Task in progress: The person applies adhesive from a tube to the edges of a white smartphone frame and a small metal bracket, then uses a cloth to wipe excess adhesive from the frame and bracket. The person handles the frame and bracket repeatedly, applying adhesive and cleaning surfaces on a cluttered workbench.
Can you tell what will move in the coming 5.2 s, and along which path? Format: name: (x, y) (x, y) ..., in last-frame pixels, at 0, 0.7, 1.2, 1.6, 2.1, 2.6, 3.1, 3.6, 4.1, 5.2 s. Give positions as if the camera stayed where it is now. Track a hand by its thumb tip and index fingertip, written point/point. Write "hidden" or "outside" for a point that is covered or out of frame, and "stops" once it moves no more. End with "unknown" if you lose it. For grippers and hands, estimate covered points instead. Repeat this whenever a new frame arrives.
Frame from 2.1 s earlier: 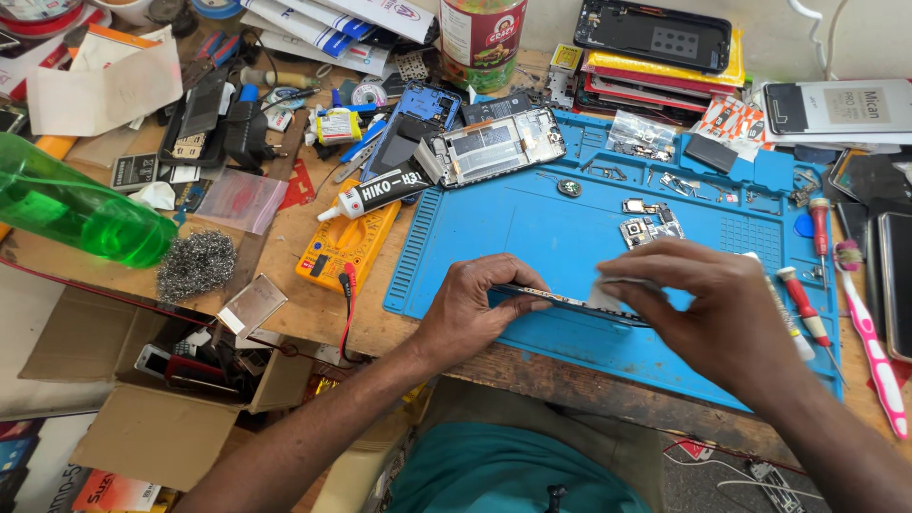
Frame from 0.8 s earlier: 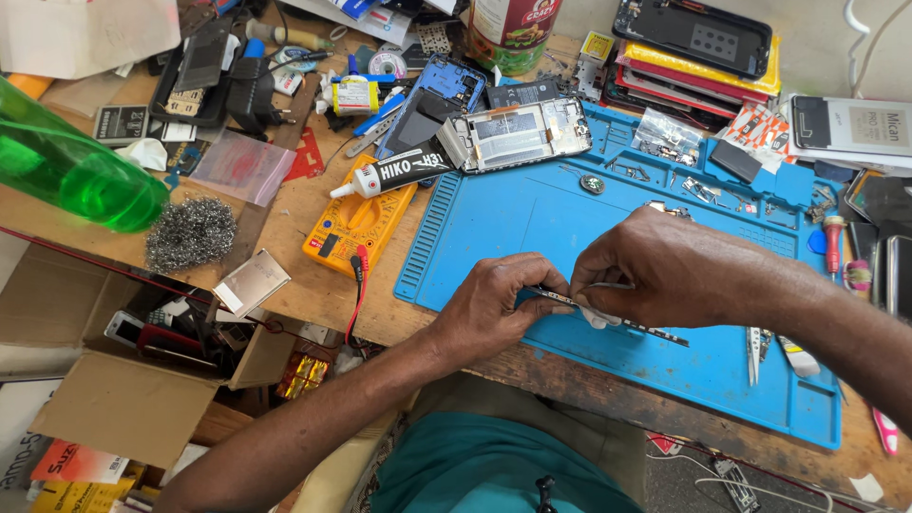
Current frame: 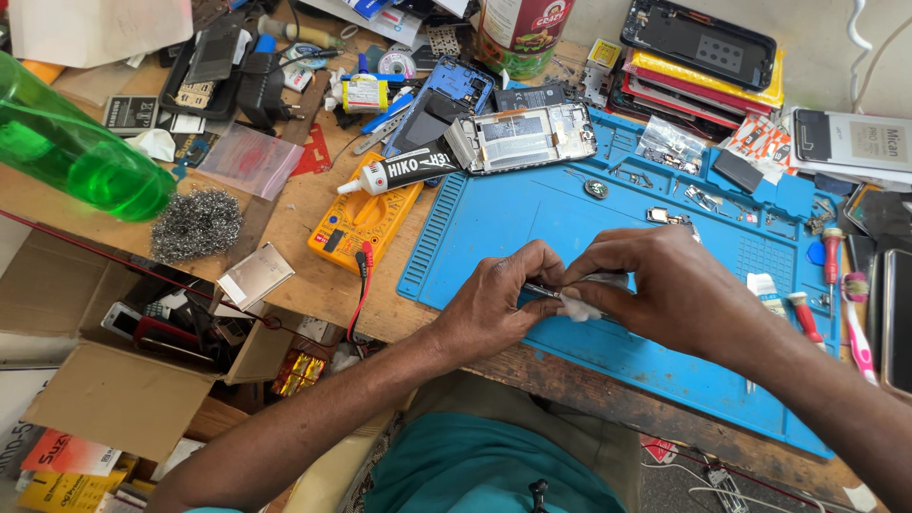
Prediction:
white smartphone frame: (591, 308) (606, 314) (604, 318) (604, 318) (604, 319) (608, 318) (595, 313) (602, 319) stops
small grey-white cloth: (581, 304) (578, 304) (579, 306) (577, 306) (578, 307) (580, 309) (621, 324) (622, 327) (645, 320) (631, 328)
left hand: (572, 311)/(560, 285) (565, 312)/(557, 280) (564, 312)/(557, 280) (564, 310)/(558, 280) (569, 311)/(559, 280) (564, 310)/(558, 277) (569, 318)/(566, 304) (565, 319)/(570, 304) (570, 315)/(578, 297) (554, 318)/(584, 311)
right hand: (578, 295)/(567, 277) (571, 301)/(562, 290) (571, 302)/(558, 291) (565, 302)/(557, 290) (564, 303)/(560, 292) (578, 291)/(565, 280) (615, 319)/(596, 302) (610, 319)/(593, 307) (637, 319)/(619, 296) (610, 326)/(598, 311)

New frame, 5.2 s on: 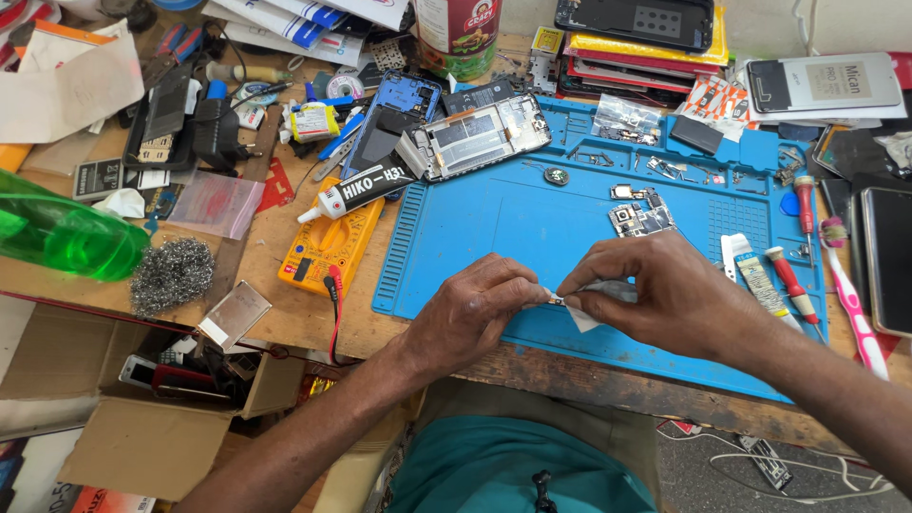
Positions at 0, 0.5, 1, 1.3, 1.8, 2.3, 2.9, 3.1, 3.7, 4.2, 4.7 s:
small grey-white cloth: (593, 305) (587, 302) (586, 306) (585, 309) (592, 285) (590, 285) (588, 279) (586, 280) (581, 274) (676, 268) (769, 262)
left hand: (521, 306)/(545, 296) (521, 305)/(542, 296) (520, 305)/(542, 297) (519, 304)/(540, 299) (522, 304)/(542, 296) (520, 302)/(540, 296) (518, 304)/(541, 296) (518, 302)/(540, 297) (523, 302)/(527, 290) stops
right hand: (572, 307)/(560, 293) (568, 304)/(558, 293) (559, 305)/(555, 297) (566, 304)/(560, 302) (581, 290)/(566, 272) (573, 303)/(553, 283) (573, 299)/(556, 290) (585, 295)/(564, 293) (568, 299)/(552, 287) (575, 290)/(560, 293) (779, 255)/(771, 218)

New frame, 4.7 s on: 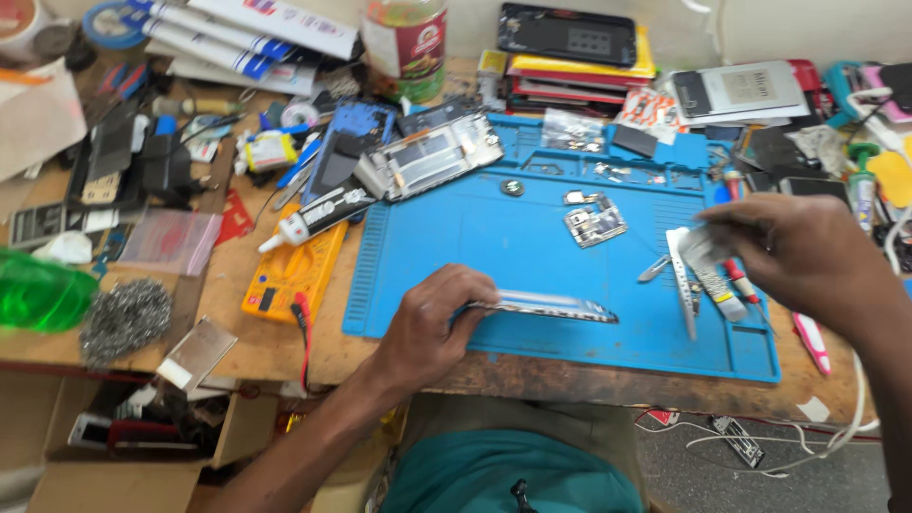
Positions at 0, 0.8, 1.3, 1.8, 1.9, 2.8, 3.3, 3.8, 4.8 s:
white smartphone frame: (542, 305) (554, 306) (560, 298) (541, 309) (535, 309) (567, 317) stops
small grey-white cloth: (708, 248) (771, 239) stops
phone chassis with black panels and orange tape: (439, 154) (439, 154) (457, 147) (498, 192) (491, 198) (532, 261) (526, 272) (535, 275) (556, 269)
left hand: (486, 308)/(489, 298) (520, 332)/(522, 299) (441, 199)/(417, 116) (463, 243)/(448, 156) (463, 252)/(443, 168) (527, 209)/(532, 195) (529, 218)/(537, 213) stops
right hand: (716, 240)/(705, 208) (668, 294)/(674, 249) (666, 198)/(678, 160) (562, 346)/(540, 285) (560, 343)/(537, 281) (605, 222)/(585, 202) (596, 233)/(577, 212) (598, 228)/(580, 208) (604, 235)/(591, 208)

